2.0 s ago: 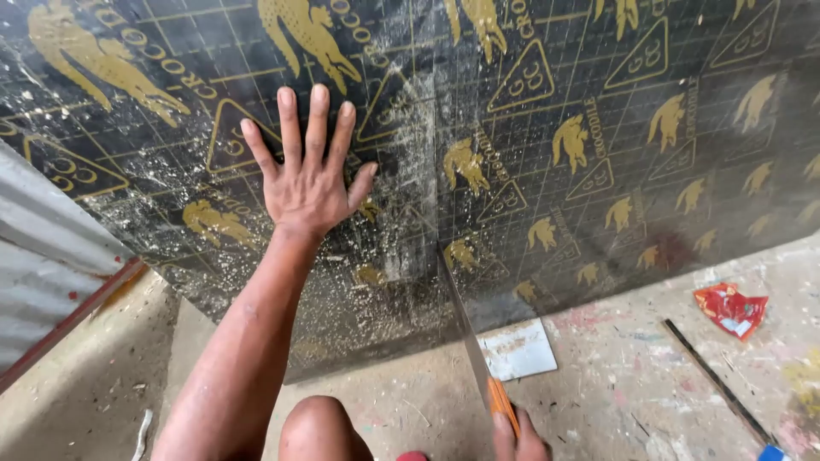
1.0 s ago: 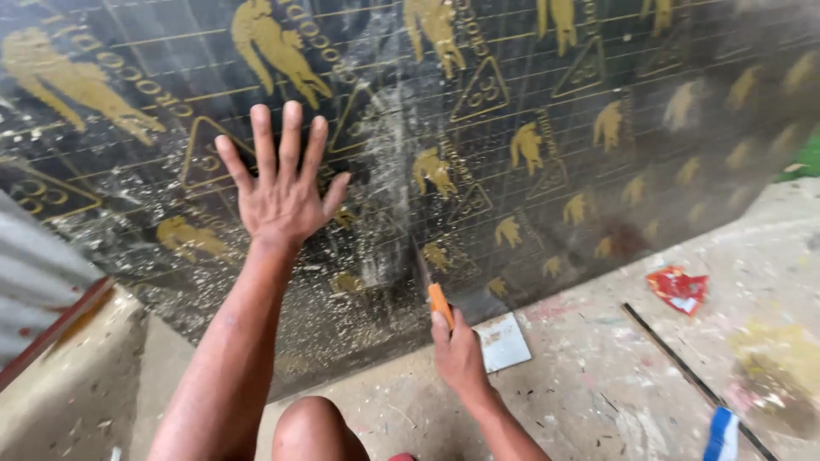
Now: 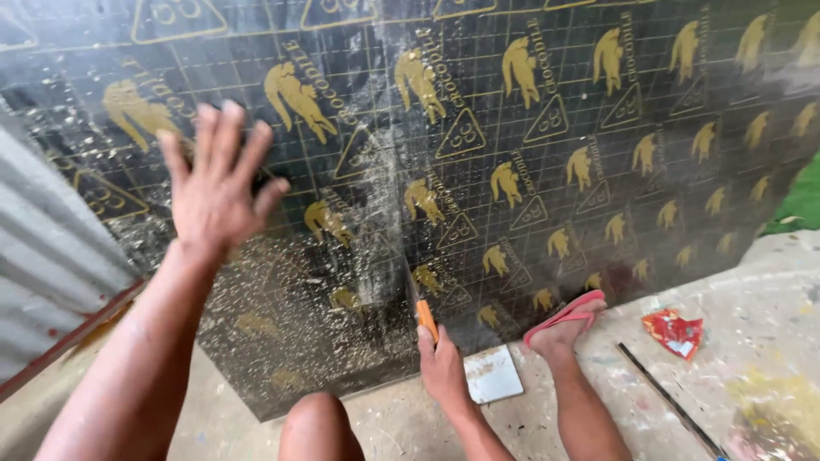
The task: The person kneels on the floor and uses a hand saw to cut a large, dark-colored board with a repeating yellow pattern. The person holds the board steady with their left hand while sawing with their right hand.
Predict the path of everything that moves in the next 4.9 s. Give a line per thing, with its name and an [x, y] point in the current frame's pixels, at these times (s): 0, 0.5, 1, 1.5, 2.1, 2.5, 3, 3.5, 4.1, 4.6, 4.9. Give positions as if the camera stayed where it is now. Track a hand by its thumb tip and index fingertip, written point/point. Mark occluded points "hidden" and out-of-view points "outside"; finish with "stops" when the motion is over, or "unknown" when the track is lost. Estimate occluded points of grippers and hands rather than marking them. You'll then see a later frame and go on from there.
hand saw with orange handle: [420, 305] [434, 333] [429, 322] [454, 393] [452, 381] [426, 304] [450, 369] [449, 376] [443, 360] [431, 313] [458, 401]
left hand: [286, 181]/[265, 118] [215, 149]/[96, 90] [180, 170]/[53, 124] [117, 152]/[43, 153] [99, 152]/[52, 162] [96, 152]/[61, 166] [100, 154]/[60, 165] [98, 152]/[65, 166] [96, 151]/[67, 165] [98, 152]/[65, 163] [96, 153]/[48, 158]
right hand: [423, 332]/[421, 339] [448, 374]/[446, 364] [436, 361]/[437, 359] [591, 295]/[560, 324] [593, 298]/[572, 308] [589, 294]/[588, 308] [596, 303]/[583, 304] [560, 279]/[593, 310] [572, 285]/[582, 307] [592, 300]/[575, 306] [597, 305]/[579, 308]

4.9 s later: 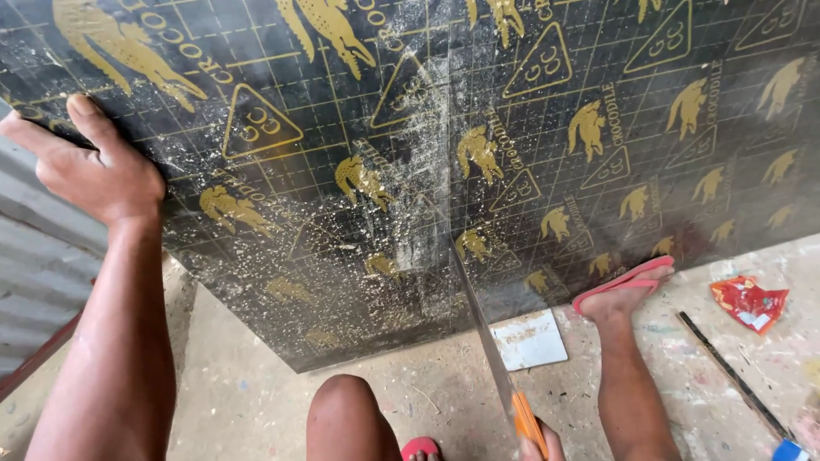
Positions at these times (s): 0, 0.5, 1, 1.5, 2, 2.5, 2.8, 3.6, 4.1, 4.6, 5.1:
hand saw with orange handle: [497, 369] [474, 304] [463, 262] [482, 335] [495, 367] [470, 284] [487, 359] [471, 294] [465, 278] [493, 364] [471, 283]
left hand: [71, 101]/[17, 108] [71, 99]/[35, 109] [66, 102]/[18, 109] [61, 104]/[6, 104] [61, 100]/outside [63, 97]/[5, 100] [64, 101]/[30, 110] [62, 98]/[18, 106] [65, 102]/[5, 103] [69, 100]/[11, 102] [75, 102]/[37, 109]
right hand: [674, 279]/[644, 277] [673, 280]/[672, 269] [674, 270]/[637, 270] [673, 274]/[636, 275] [676, 271]/[639, 275] [674, 271]/[645, 269] [672, 273]/[638, 272] [672, 269]/[635, 264] [676, 271]/[643, 270] stops

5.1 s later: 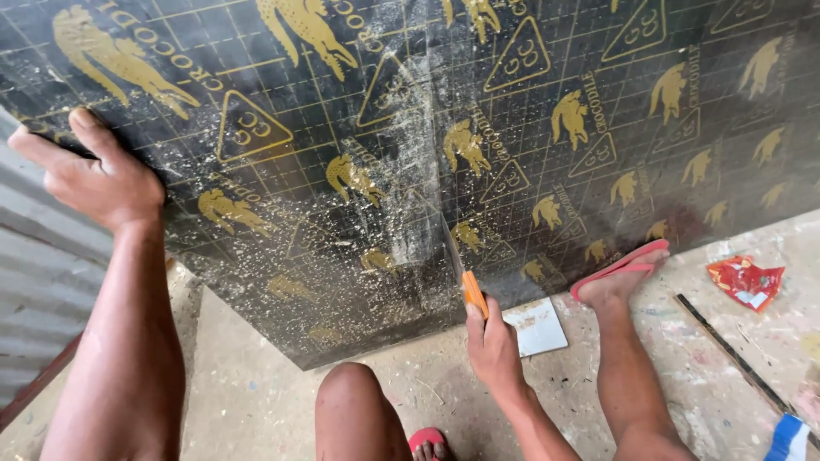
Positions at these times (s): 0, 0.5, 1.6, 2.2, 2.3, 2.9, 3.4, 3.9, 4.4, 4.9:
hand saw with orange handle: [466, 277] [479, 320] [481, 328] [473, 307] [486, 347] [467, 285] [465, 274] [490, 350] [484, 337] [466, 278]
left hand: [69, 117]/[34, 126] [60, 116]/outside [66, 116]/[16, 122] [62, 117]/[12, 124] [61, 118]/[11, 124] [61, 117]/[24, 124] [59, 116]/[11, 124] [57, 117]/[5, 121] [60, 117]/[12, 121] [63, 116]/[12, 123]

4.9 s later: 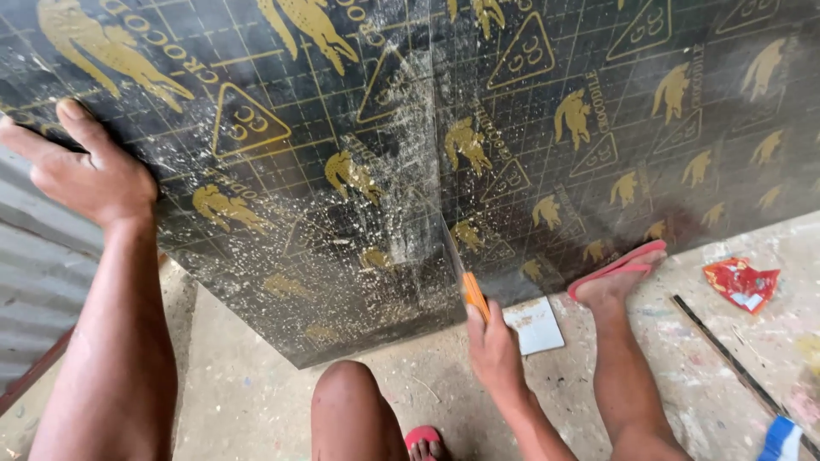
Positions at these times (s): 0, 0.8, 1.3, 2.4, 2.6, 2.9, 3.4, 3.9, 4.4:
hand saw with orange handle: [466, 278] [483, 343] [464, 285] [460, 271] [463, 277] [487, 350] [486, 356] [469, 297] [461, 261]
left hand: [61, 108]/[9, 115] [59, 109]/[6, 117] [54, 106]/outside [58, 111]/[9, 118] [64, 112]/[12, 118] [53, 111]/[4, 117] [53, 112]/[8, 114] [52, 106]/outside [55, 110]/outside
right hand: [673, 262]/[634, 263] [615, 244]/[651, 263] [665, 267]/[637, 265] [664, 259]/[634, 254] stops

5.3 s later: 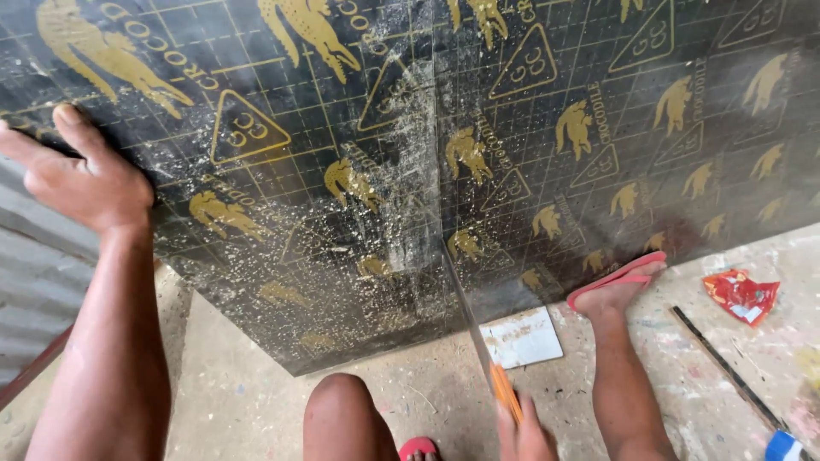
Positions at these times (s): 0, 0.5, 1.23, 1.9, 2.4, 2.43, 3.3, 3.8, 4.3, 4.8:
hand saw with orange handle: [483, 353] [465, 290] [464, 271] [481, 374] [481, 338] [473, 318] [460, 265] [473, 306] [496, 370] [483, 335]
left hand: [61, 111]/[3, 116] [63, 112]/[4, 113] [55, 112]/[25, 126] [52, 111]/outside [58, 114]/[5, 123] [55, 113]/[8, 121] [54, 110]/[19, 114] [56, 112]/[4, 120] [51, 110]/[6, 110] [65, 112]/[31, 122]
right hand: [668, 273]/[633, 272] [673, 274]/[638, 273] [501, 282]/[503, 265] [671, 273]/[634, 269] [669, 282]/[642, 277] [667, 280]/[638, 275] [658, 264]/[629, 250] [666, 270]/[631, 265] [667, 273]/[637, 270] [669, 277]/[629, 281]

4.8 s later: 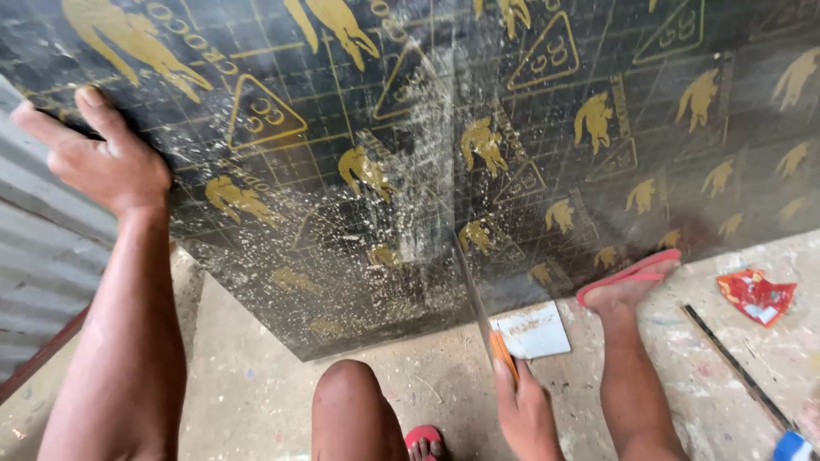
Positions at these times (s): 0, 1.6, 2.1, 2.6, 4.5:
hand saw with orange handle: [487, 329] [477, 309] [494, 356] [489, 356] [490, 370]
left hand: [78, 97]/[44, 107] [69, 98]/[28, 102] [64, 97]/outside [65, 95]/[13, 97] [56, 99]/[13, 98]
right hand: [678, 276]/[636, 279] [623, 289]/[665, 261] [614, 297]/[649, 278] [678, 271]/[630, 267] [678, 273]/[635, 270]

